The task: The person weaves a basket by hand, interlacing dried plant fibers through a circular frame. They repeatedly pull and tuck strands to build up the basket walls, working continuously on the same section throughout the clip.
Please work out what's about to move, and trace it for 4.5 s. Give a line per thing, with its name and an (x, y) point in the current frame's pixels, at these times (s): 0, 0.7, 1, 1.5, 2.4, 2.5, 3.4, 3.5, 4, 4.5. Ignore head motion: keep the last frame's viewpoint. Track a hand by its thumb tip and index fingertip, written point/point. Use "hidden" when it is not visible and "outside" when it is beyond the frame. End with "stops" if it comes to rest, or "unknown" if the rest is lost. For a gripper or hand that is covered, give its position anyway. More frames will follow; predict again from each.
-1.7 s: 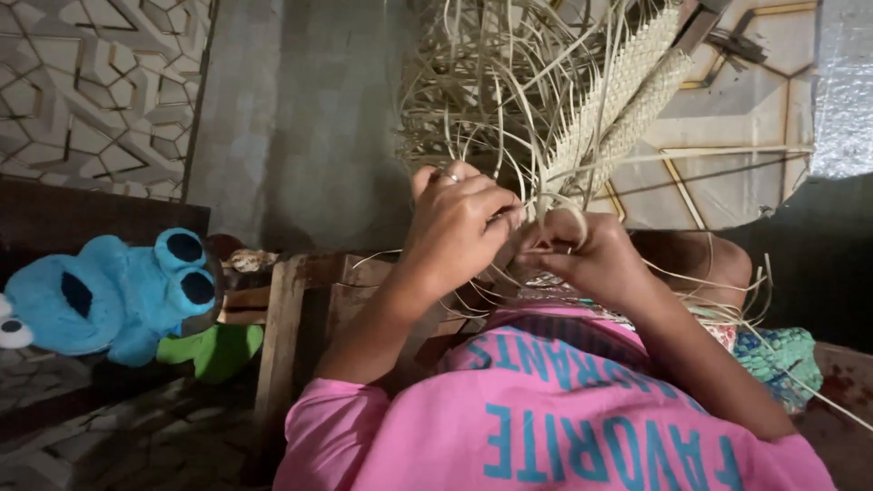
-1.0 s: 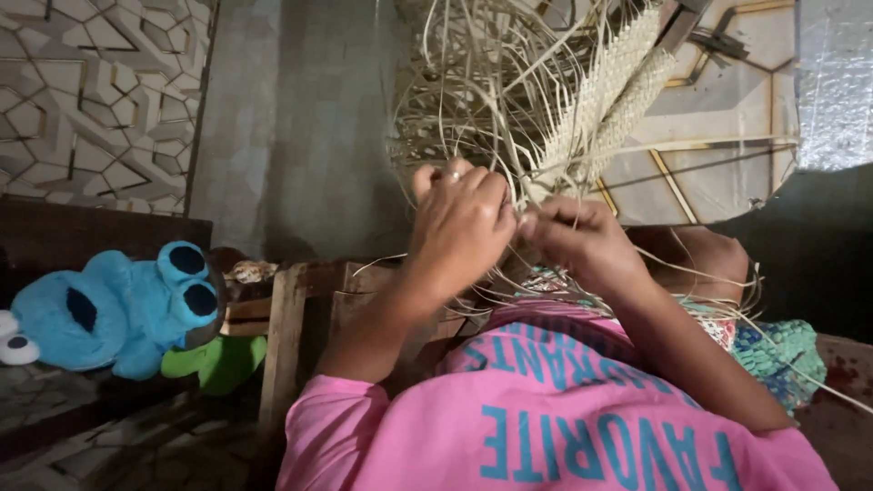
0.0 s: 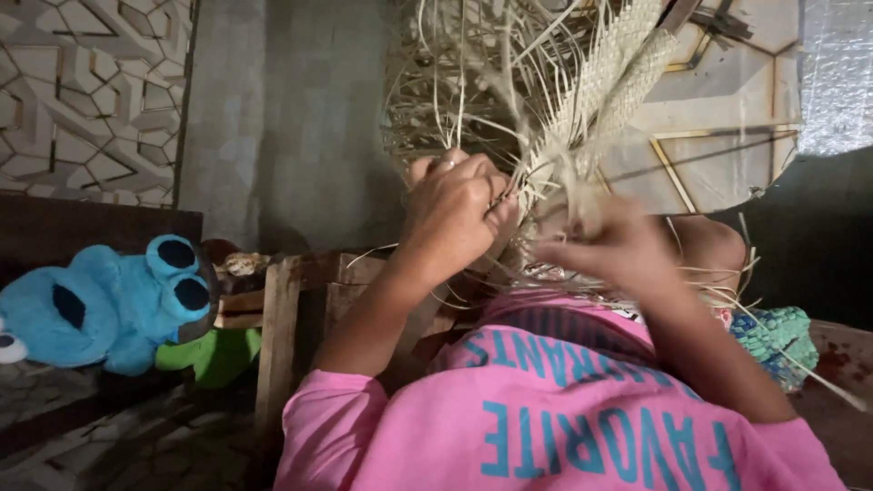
right hand: (541, 250)/(554, 233) (508, 229)/(508, 235) (570, 172)/(563, 171) (534, 192)/(541, 187) (507, 201)/(524, 232) (504, 203)/(521, 220) (564, 124)/(558, 132) (554, 148)/(555, 149) (516, 170)/(538, 165) (522, 224)/(530, 217)

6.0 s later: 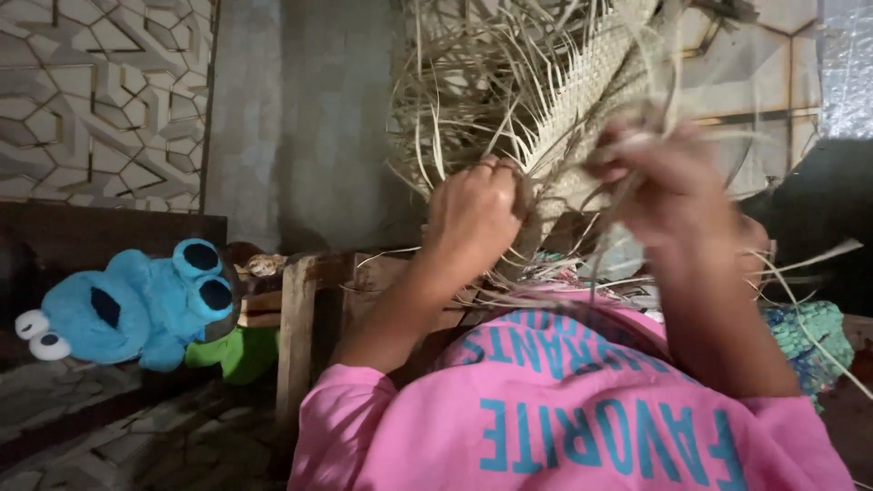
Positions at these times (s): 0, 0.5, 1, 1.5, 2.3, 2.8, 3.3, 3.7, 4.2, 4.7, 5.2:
woven straw basket piece with loose fibers: (562, 134) (565, 125) (558, 133) (564, 133) (556, 132) (551, 132) (550, 130) (548, 129) (533, 133) (536, 132) (545, 133)
left hand: (511, 193)/(510, 183) (513, 180)/(512, 187) (498, 178)/(510, 180) (498, 75)/(503, 118) unknown
right hand: (596, 145)/(601, 146) (563, 147)/(566, 152) (676, 324)/(683, 215) (535, 232)/(545, 212) (765, 304)/(762, 300) (539, 164)/(535, 151) (509, 186)/(492, 162) (499, 180)/(500, 181) (495, 174)/(490, 169) (501, 184)/(494, 178) (496, 192)/(492, 182)

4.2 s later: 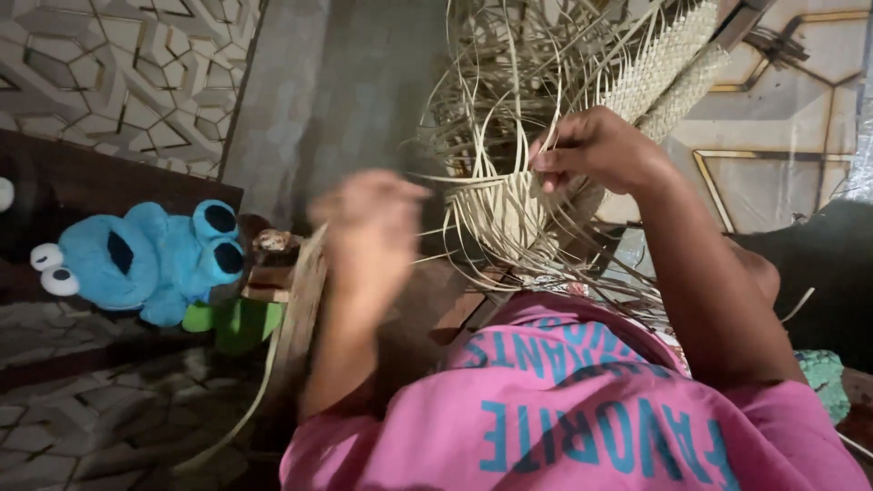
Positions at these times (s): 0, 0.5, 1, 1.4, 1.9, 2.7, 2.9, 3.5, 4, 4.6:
woven straw basket piece with loose fibers: (587, 131) (588, 132) (597, 133) (598, 137) (605, 123) (611, 121) (608, 125) (606, 119) (624, 122) (638, 133)
left hand: (396, 211)/(411, 193) (487, 197)/(488, 196) (503, 187)/(498, 190) (515, 184)/(512, 183) (507, 185)/(500, 185) (504, 194)/(503, 191) (517, 186)/(515, 185) (525, 198)/(521, 197) (587, 236)/(593, 235) (589, 221)/(588, 186)
right hand: (542, 167)/(537, 162) (545, 177)/(539, 172) (539, 184)/(536, 174) (547, 162)/(542, 147) (545, 180)/(534, 171) (551, 162)/(548, 162) (563, 146)/(552, 146) (556, 160)/(555, 156) (563, 158)/(567, 161) (757, 190)/(802, 185)

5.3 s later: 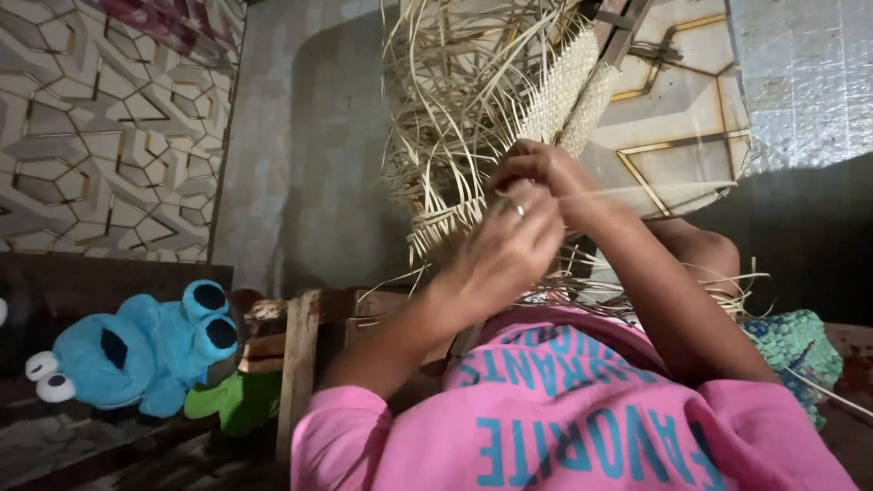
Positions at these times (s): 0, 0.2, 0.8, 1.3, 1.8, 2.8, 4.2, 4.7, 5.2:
woven straw basket piece with loose fibers: (535, 139) (535, 134) (530, 140) (533, 139) (519, 143) stops
left hand: (550, 227)/(566, 222) (538, 194)/(547, 167) (514, 213)/(525, 202) (472, 193)/(479, 188) (268, 199)/(272, 203) (317, 152)/(342, 161) (461, 208)/(455, 213) (456, 215)/(456, 210) (450, 216)/(447, 214)
right hand: (499, 192)/(490, 185) (508, 185)/(503, 174) (490, 199)/(499, 192) (493, 195)/(492, 183) (488, 192)/(487, 183) (493, 193)/(492, 188) (534, 114)/(524, 78) (501, 194)/(503, 184) (485, 209)/(469, 192)

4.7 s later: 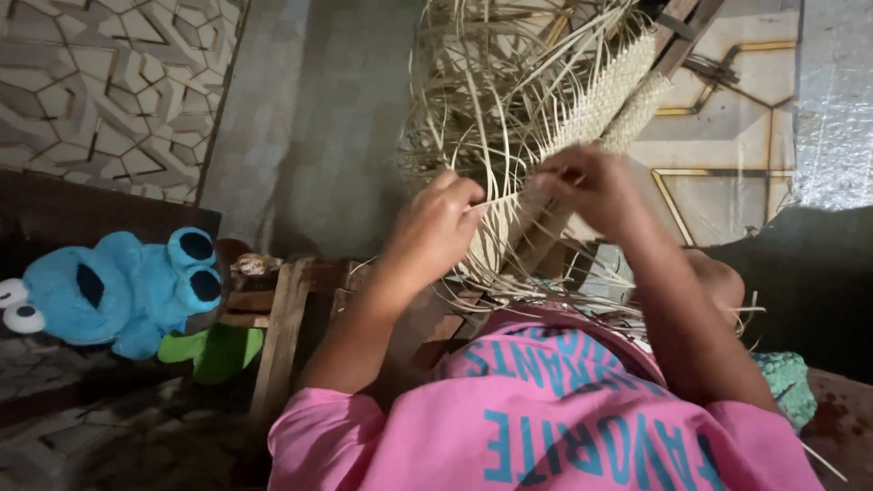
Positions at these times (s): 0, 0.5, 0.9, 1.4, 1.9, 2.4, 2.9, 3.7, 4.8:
left hand: (481, 213)/(481, 208) (474, 213)/(471, 210) (464, 211)/(458, 211) (496, 198)/(481, 202) (490, 205)/(487, 209) (493, 209)/(491, 212) (491, 209)/(489, 206) (492, 209)/(489, 208) (492, 211)/(486, 216)
right hand: (532, 197)/(534, 187) (511, 211)/(497, 189) (511, 211)/(511, 203) (511, 199)/(517, 204) (509, 196)/(511, 193) (511, 182)/(513, 176) (536, 169)/(543, 144) (523, 180)/(515, 175) (556, 224)/(551, 201)

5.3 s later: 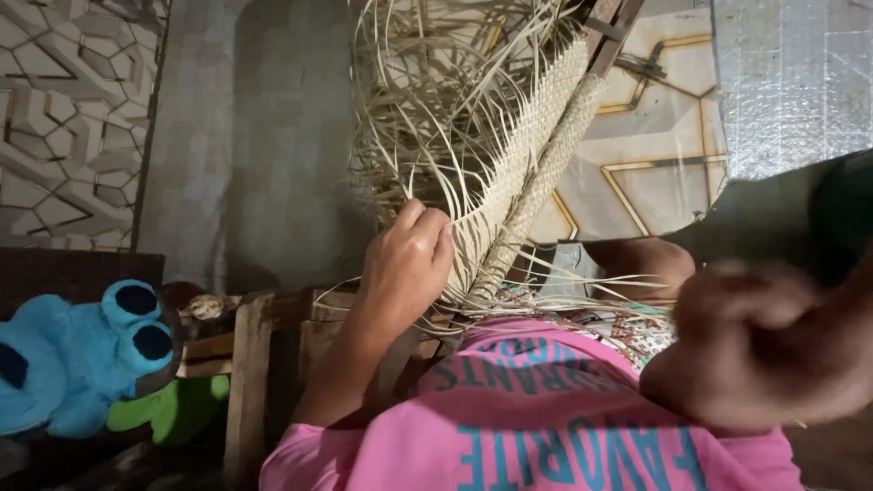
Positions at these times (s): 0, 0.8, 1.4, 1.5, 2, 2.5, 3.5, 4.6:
woven straw basket piece with loose fibers: (518, 155) (504, 166) (503, 162) (507, 162) stops
left hand: (446, 227)/(445, 234) (446, 230)/(446, 226) (445, 228)/(444, 226) (443, 228)/(443, 228) (451, 235)/(447, 243) (461, 230)/(458, 235) (462, 229)/(460, 229) (460, 224)/(461, 217)
right hand: (697, 276)/(814, 273) (499, 230)/(488, 210) (495, 189)/(502, 133) (510, 210)/(503, 190) (491, 216)/(480, 202) (486, 265)/(487, 258) (473, 250)/(483, 251) (467, 221)/(468, 204)

